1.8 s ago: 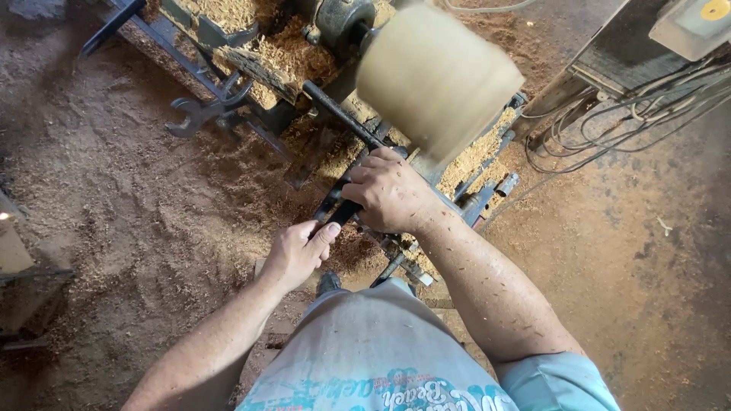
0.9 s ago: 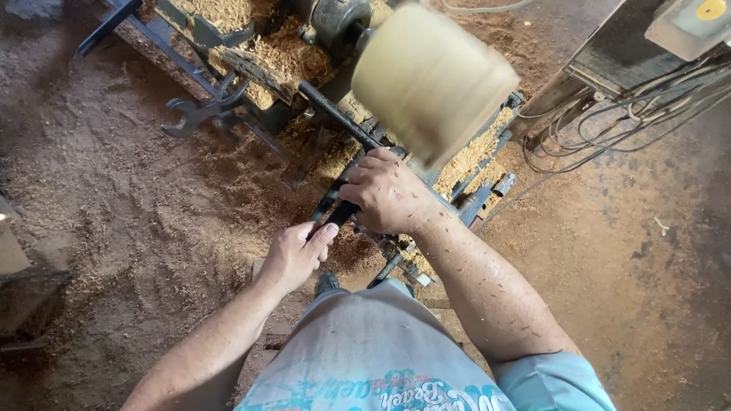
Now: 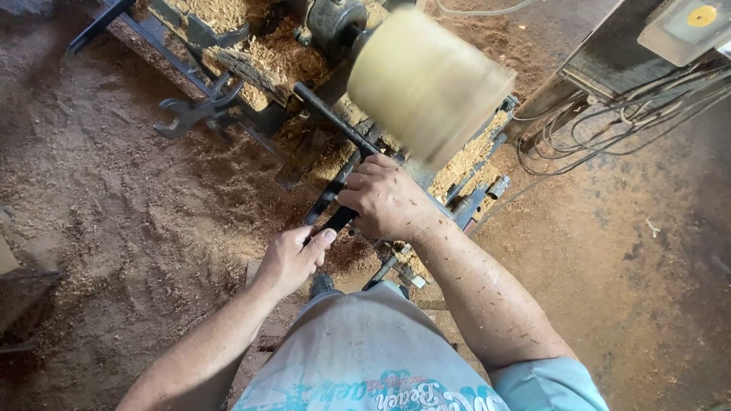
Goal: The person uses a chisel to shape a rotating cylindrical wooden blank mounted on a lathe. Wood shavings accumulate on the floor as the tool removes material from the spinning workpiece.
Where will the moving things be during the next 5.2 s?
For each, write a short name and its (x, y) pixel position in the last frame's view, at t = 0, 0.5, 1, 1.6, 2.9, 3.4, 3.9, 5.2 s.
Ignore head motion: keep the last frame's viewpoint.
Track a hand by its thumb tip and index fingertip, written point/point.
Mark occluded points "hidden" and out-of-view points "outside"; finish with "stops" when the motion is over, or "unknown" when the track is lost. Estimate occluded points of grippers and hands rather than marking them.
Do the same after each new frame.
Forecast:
black-handled woodturning chisel: (344, 216) (346, 219) (348, 220) (351, 222) (356, 227) (356, 226) (357, 228) (361, 231)
left hand: (327, 231)/(324, 255) (329, 235)/(326, 259) (332, 235)/(327, 259) (335, 238)/(330, 261) (338, 243)/(332, 266) (338, 243)/(332, 266) (341, 244)/(335, 267) (346, 247)/(336, 269)
right hand: (354, 222)/(351, 206) (357, 225)/(357, 207) (362, 225)/(358, 208) (364, 225)/(361, 210) (367, 230)/(365, 215) stops

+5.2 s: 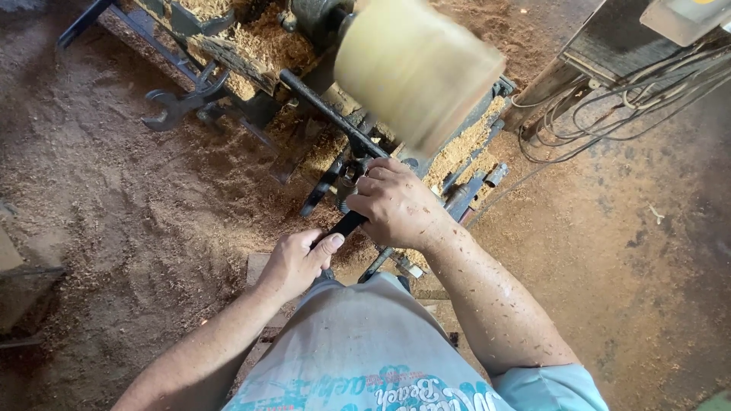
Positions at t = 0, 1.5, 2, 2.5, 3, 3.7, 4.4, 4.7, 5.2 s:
black-handled woodturning chisel: (351, 221) (350, 219) (348, 216) (346, 214) (337, 212) (329, 208) stops
left hand: (336, 237)/(327, 260) (331, 237)/(325, 263) (329, 235)/(325, 261) (330, 231)/(325, 259) (329, 230)/(323, 241) (324, 228)/(319, 251) (306, 241)/(305, 268) (303, 241)/(294, 269) (304, 245)/(305, 266)
right hand: (361, 222)/(358, 208) (362, 223)/(359, 206) (362, 219)/(357, 203) (361, 218)/(354, 202) (347, 207)/(345, 209) (335, 205)/(338, 209) (367, 193)/(345, 179) (361, 189)/(347, 173) (358, 195)/(338, 181)

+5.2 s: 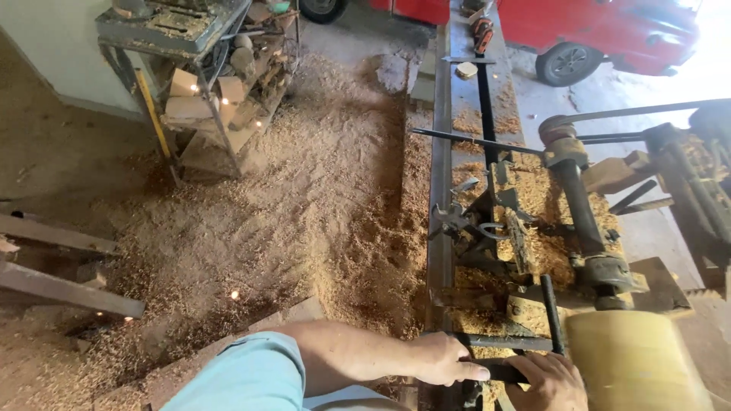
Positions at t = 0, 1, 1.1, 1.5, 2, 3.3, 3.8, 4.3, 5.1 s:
black-handled woodturning chisel: (503, 370) (507, 384) (507, 383) (507, 383) (508, 385) (507, 383) stops
left hand: (487, 374)/(455, 382) (493, 389)/(457, 390) (491, 387)/(458, 389) (495, 388)/(458, 391) (493, 389)/(458, 392) (494, 388)/(459, 391) (492, 389)/(458, 394) (493, 390)/(458, 392) (494, 390)/(468, 399)
right hand: (506, 383)/(505, 358) (510, 393)/(510, 369) (513, 393)/(510, 368) (510, 390)/(508, 366) (514, 395)/(511, 369) (512, 394)/(509, 367) (512, 392)/(508, 367) (510, 392)/(508, 367) (512, 390)/(513, 374)

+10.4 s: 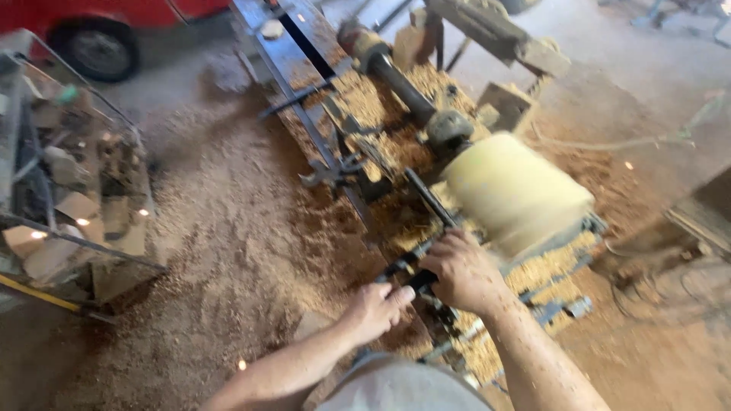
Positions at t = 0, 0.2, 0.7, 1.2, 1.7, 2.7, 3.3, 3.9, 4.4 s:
black-handled woodturning chisel: (420, 281) (421, 282) (419, 276) (417, 273) (413, 268) (408, 260) (406, 254) (404, 249) (402, 247)
left hand: (410, 292)/(401, 310) (410, 290)/(399, 316) (407, 286)/(399, 311) (405, 283)/(399, 308) (402, 277)/(397, 301) (395, 270)/(390, 293) (392, 263)/(387, 288) (391, 259)/(384, 284) (388, 256)/(384, 280)
right hand: (435, 277)/(432, 279) (433, 287)/(427, 272) (431, 284)/(426, 267) (427, 279)/(424, 263) (424, 274)/(421, 258) (418, 265)/(416, 250) (416, 260)/(410, 244) (414, 255)/(406, 240) (412, 249)/(404, 237)

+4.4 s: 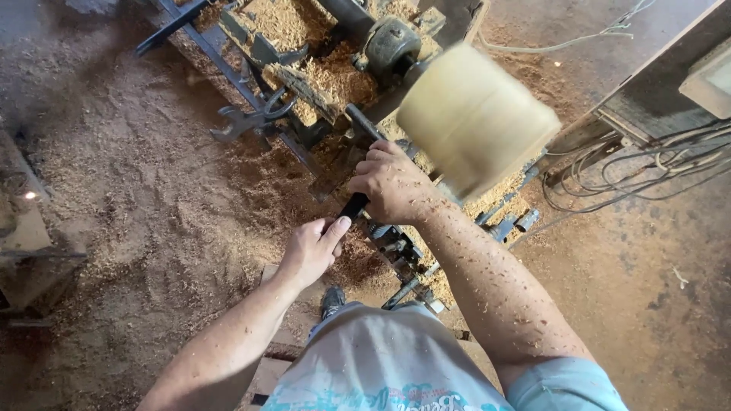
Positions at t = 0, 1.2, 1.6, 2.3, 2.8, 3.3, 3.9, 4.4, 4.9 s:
black-handled woodturning chisel: (355, 205) (352, 199) (349, 196) (347, 192) (346, 192) (347, 191) (352, 202) (389, 254) (394, 256)
left hand: (341, 220)/(342, 245) (338, 213)/(336, 242) (336, 212)/(335, 242) (334, 208)/(333, 239) (333, 209)/(331, 239) (331, 208)/(330, 236) (337, 220)/(336, 248) (378, 272)/(363, 302) (383, 268)/(368, 295)
right hand: (366, 205)/(356, 193) (366, 201)/(353, 187) (362, 198)/(351, 186) (361, 194)/(349, 181) (360, 195)/(349, 181) (359, 194)/(346, 180) (367, 205)/(354, 191) (400, 255)/(398, 241) (406, 254)/(404, 241)

